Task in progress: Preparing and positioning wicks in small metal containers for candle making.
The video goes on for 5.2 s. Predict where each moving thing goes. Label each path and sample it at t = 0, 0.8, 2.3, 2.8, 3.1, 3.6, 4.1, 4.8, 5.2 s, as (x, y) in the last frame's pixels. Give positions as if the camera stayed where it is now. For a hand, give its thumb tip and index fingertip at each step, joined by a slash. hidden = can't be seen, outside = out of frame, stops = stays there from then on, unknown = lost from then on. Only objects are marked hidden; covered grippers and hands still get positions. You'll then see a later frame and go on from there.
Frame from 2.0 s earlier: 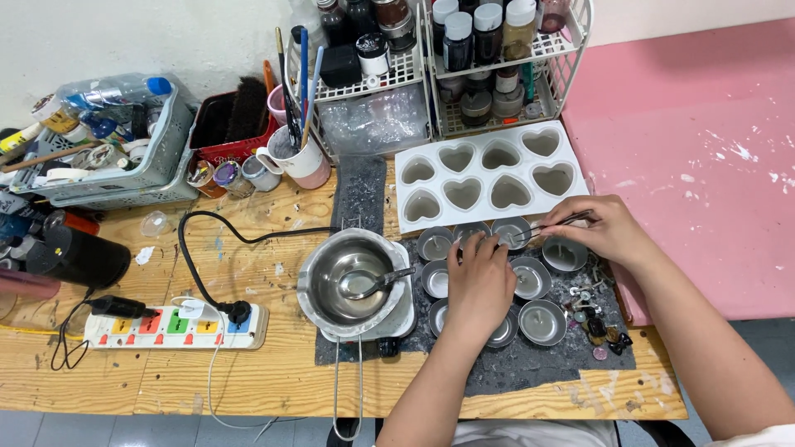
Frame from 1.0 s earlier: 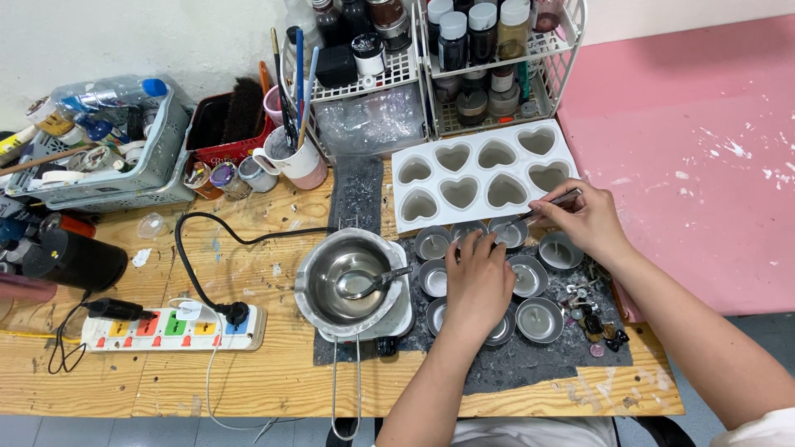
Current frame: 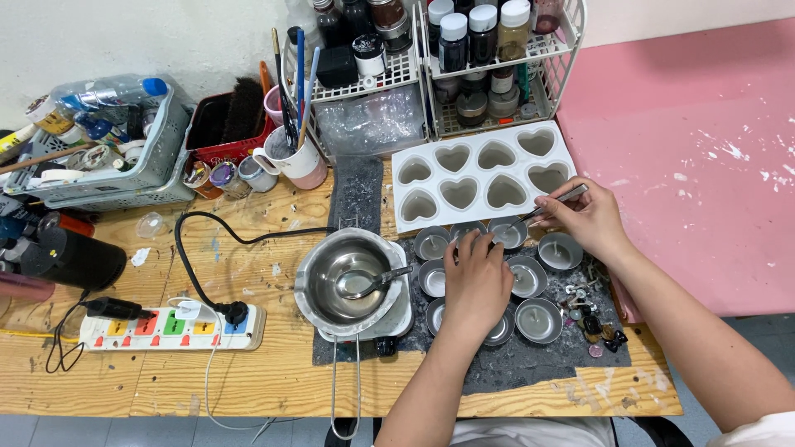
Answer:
metal tweezers: (553, 204) (651, 230) (635, 274) stops
short wick with metal tab: hidden hidden hidden hidden hidden (598, 294) (609, 306) (540, 337) (533, 335)
left hand: (505, 268)/(499, 247) (498, 279)/(495, 254) (470, 377)/(472, 362) (470, 376)/(472, 361) (471, 378)/(473, 361) (502, 362)/(502, 342) (547, 358)/(542, 327) (534, 350)/(538, 328) (527, 348)/(527, 326)
right hand: (545, 201)/(549, 200) (641, 231)/(649, 221) (491, 281)/(487, 272) (488, 273)/(486, 267) (522, 263)/(522, 250) (610, 310)/(609, 292) (619, 325)/(615, 314) (556, 346)/(555, 334) (548, 350)/(548, 334)

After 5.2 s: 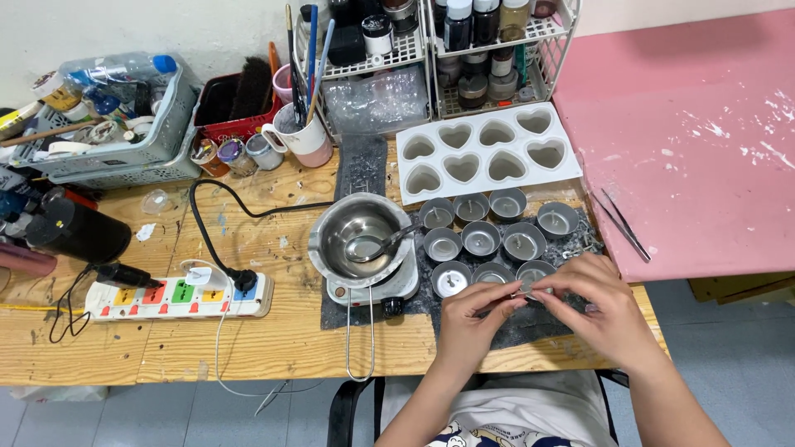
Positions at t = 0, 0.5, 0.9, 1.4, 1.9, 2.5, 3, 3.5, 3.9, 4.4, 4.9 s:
short wick with metal tab: (524, 292) (511, 290) (492, 279) stops
left hand: (519, 303)/(518, 283) (505, 307)/(500, 274) (499, 316)/(483, 279) (501, 312)/(469, 266) (502, 313)/(472, 268) (505, 315)/(482, 275) (505, 313)/(491, 280) (508, 315)/(491, 281) (508, 316)/(493, 280) (509, 316)/(491, 280) (507, 316)/(487, 279)
right hand: (538, 301)/(539, 287) (532, 299)/(525, 283) (516, 284)/(499, 275) (507, 284)/(497, 279) (508, 285)/(498, 280) (515, 281)/(497, 272) (622, 249)/(618, 231) (559, 285)/(552, 267) (551, 287)/(536, 269) (559, 299)/(537, 278) (613, 258)/(610, 241)

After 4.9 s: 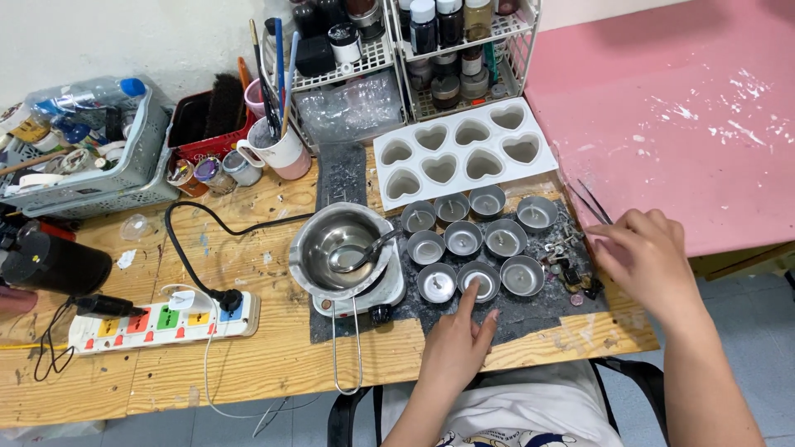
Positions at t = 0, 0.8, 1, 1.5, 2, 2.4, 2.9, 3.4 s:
short wick with metal tab: hidden hidden hidden hidden (566, 232) (554, 240) (529, 245) (536, 246)
left hand: (497, 317)/(474, 282) (517, 308)/(503, 272) (530, 292)/(522, 260) (547, 276)/(535, 246) (539, 273)/(530, 243) (535, 259)/(523, 222) (522, 255)/(522, 234) (525, 258)/(530, 232)
right hand: (597, 251)/(592, 235) (569, 259)/(565, 244) (574, 253)/(575, 239) (580, 248)/(581, 230) (568, 234)/(570, 226) (569, 243)/(564, 233) (541, 259)/(539, 243) (545, 251)/(546, 236)

